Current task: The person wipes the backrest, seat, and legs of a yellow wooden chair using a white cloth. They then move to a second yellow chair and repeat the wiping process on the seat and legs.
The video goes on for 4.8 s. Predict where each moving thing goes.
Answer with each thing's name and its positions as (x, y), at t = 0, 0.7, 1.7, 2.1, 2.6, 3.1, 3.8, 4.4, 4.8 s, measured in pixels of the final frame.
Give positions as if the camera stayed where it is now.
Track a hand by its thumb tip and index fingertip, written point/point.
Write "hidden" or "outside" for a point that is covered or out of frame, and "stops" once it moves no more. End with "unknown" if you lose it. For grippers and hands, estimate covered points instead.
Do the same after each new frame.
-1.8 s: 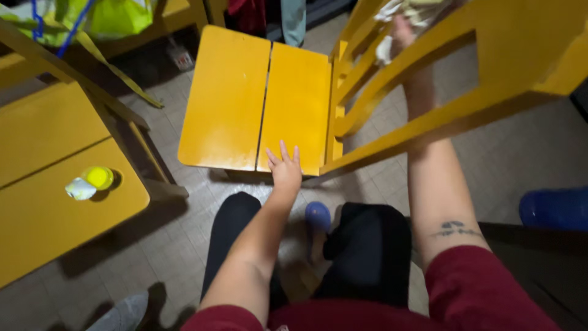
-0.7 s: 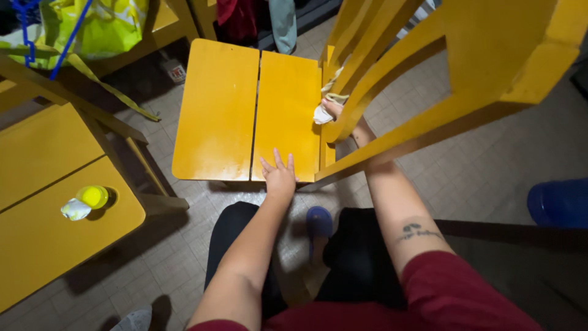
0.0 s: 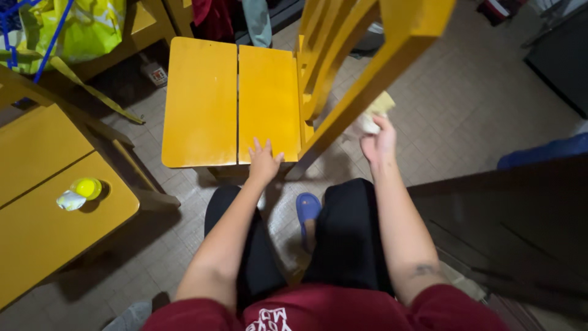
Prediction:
white cloth: (371, 116) (296, 133) (340, 57) (347, 36) (350, 34) (319, 91) (310, 102) (311, 98) (322, 116)
left hand: (285, 155)/(269, 139) (294, 139)/(295, 129) (334, 73)/(346, 39) (335, 69)/(349, 29) (336, 69)/(349, 30) (318, 97)/(314, 79) (311, 103)/(314, 95) (309, 113)/(309, 90) (318, 125)/(318, 102)
right hand: (373, 116)/(368, 106) (353, 131)/(350, 117) (384, 46)/(385, 18) (379, 51)/(372, 28) (390, 37)/(380, 20) (385, 29)/outside (388, 38)/(378, 11) (388, 44)/(380, 19) (359, 67)/(341, 60)

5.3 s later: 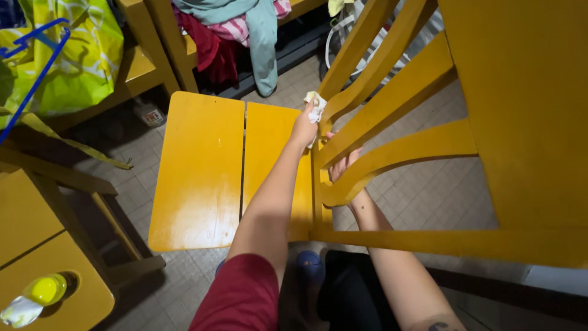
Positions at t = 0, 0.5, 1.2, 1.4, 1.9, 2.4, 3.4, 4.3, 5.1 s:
white cloth: (315, 109) (312, 182) (357, 68) (318, 128) (387, 45) (374, 42) (322, 116) (293, 128) (372, 55)
left hand: (312, 125)/(313, 102) (310, 195)/(309, 171) (336, 114)/(355, 65) (319, 144)/(322, 114) (361, 75)/(387, 15) (358, 62)/(366, 19) (326, 124)/(322, 96) (298, 129)/(293, 123) (348, 92)/(368, 38)
right hand: (358, 142)/(339, 133) (340, 146)/(331, 136) (338, 148)/(332, 152) (338, 147)/(329, 152) (332, 148)/(328, 154) (329, 151)/(325, 152) (330, 163)/(332, 168) (343, 151)/(334, 148) (327, 159)/(327, 160)

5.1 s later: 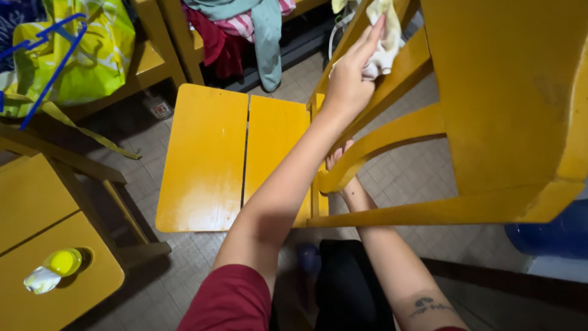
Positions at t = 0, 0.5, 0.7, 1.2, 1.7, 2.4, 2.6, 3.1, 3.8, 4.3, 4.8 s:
white cloth: (384, 40) (303, 156) (290, 164) (324, 182) (333, 208) (267, 167) (265, 162) (260, 149) (276, 89) (255, 71) (285, 87)
yellow wooden chair: (311, 161) (311, 161) (311, 161) (311, 161) (313, 166) (306, 146) (306, 146) (302, 166) (273, 180) (263, 196) (271, 192)
left hand: (361, 77)/(380, 24) (293, 160)/(300, 140) (283, 159)/(288, 144) (328, 183)/(330, 171) (334, 213)/(335, 197) (269, 168)/(267, 157) (267, 164)/(267, 153) (262, 150)/(260, 132) (275, 111)/(267, 80) (252, 110)/(249, 63) (292, 110)/(284, 66)
right hand: (340, 147)/(340, 148) (354, 147)/(343, 145) (418, 180)/(399, 145) (357, 188)/(369, 182) (366, 189)/(371, 186) (388, 163)/(428, 169) (341, 129)/(396, 122) (360, 121)/(360, 121) (321, 141)/(320, 139) (312, 159)/(340, 147) (324, 116)/(331, 104)

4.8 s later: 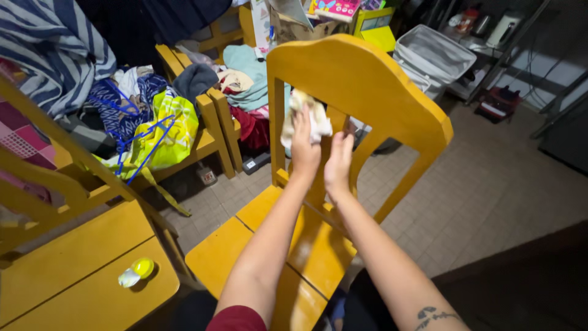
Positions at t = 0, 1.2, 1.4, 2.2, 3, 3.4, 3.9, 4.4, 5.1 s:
white cloth: (309, 118) (314, 76) (371, 110) (321, 79) (286, 113) (260, 115) (267, 156) (278, 166) (288, 77)
yellow wooden chair: (311, 210) (322, 205) (318, 206) (320, 208) (321, 204) (318, 198) (320, 193) (324, 193) (328, 191)
left hand: (316, 134)/(306, 103) (315, 96)/(301, 56) (365, 99)/(363, 66) (327, 96)/(325, 61) (288, 121)/(281, 100) (287, 119)/(290, 99) (284, 167)/(289, 151) (293, 173)/(294, 159) (289, 87)/(269, 62)
right hand: (341, 134)/(347, 127) (355, 128)/(353, 123) (343, 141)/(337, 131) (345, 126)/(341, 117) (353, 129)/(348, 122) (353, 126)/(347, 119) (357, 121)/(351, 114) (360, 120)/(353, 112) (365, 119)/(357, 113)

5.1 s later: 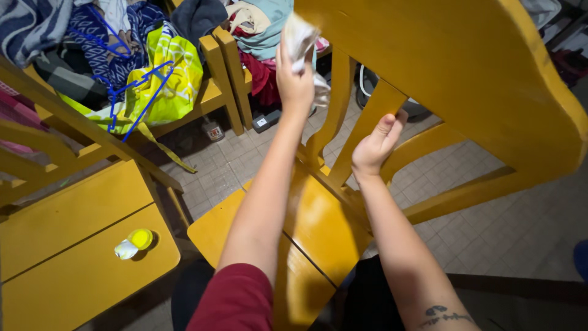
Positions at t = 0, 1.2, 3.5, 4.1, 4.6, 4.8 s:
white cloth: (303, 51) (290, 98) (287, 188) (319, 211) (314, 225) (307, 227)
yellow wooden chair: (333, 190) (328, 192) (328, 186) (332, 187) (319, 182) (319, 182)
left hand: (303, 62)/(283, 28) (291, 91)/(285, 73) (301, 184)/(307, 178) (340, 228)/(337, 206) (327, 236)/(329, 214) (316, 241)/(329, 221)
right hand: (391, 119)/(382, 108) (393, 125)/(388, 107) (396, 116)/(386, 99) (394, 117)/(387, 99) (338, 152)/(371, 133) (334, 235)/(340, 211)

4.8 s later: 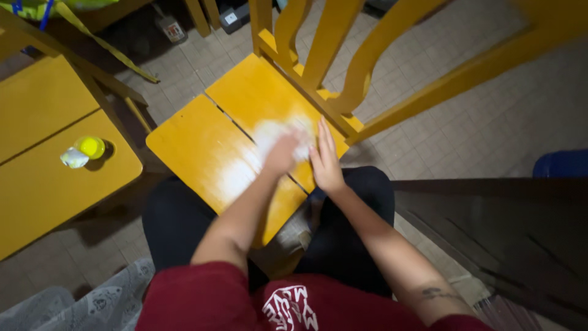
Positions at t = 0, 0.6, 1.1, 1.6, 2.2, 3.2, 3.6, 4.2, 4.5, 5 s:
white cloth: (283, 140) (252, 131) (300, 112) (287, 96) (288, 130) (284, 71) (313, 106) (264, 130) (257, 77) (291, 123)
left hand: (291, 154)/(306, 135) (226, 165)/(209, 152) (232, 163)/(214, 150) (243, 163)/(219, 151) (257, 158)/(234, 136) (261, 164)/(239, 145) (254, 158)/(232, 141) (253, 158)/(231, 140) (263, 162)/(242, 143) (266, 163)/(246, 144)
right hand: (311, 146)/(320, 121) (246, 136)/(262, 105) (294, 108)/(300, 90) (282, 93)/(291, 75) (276, 137)/(276, 116) (273, 64)/(283, 63) (308, 91)/(315, 89) (252, 144)/(256, 120) (245, 87)/(251, 64) (282, 135)/(278, 118)

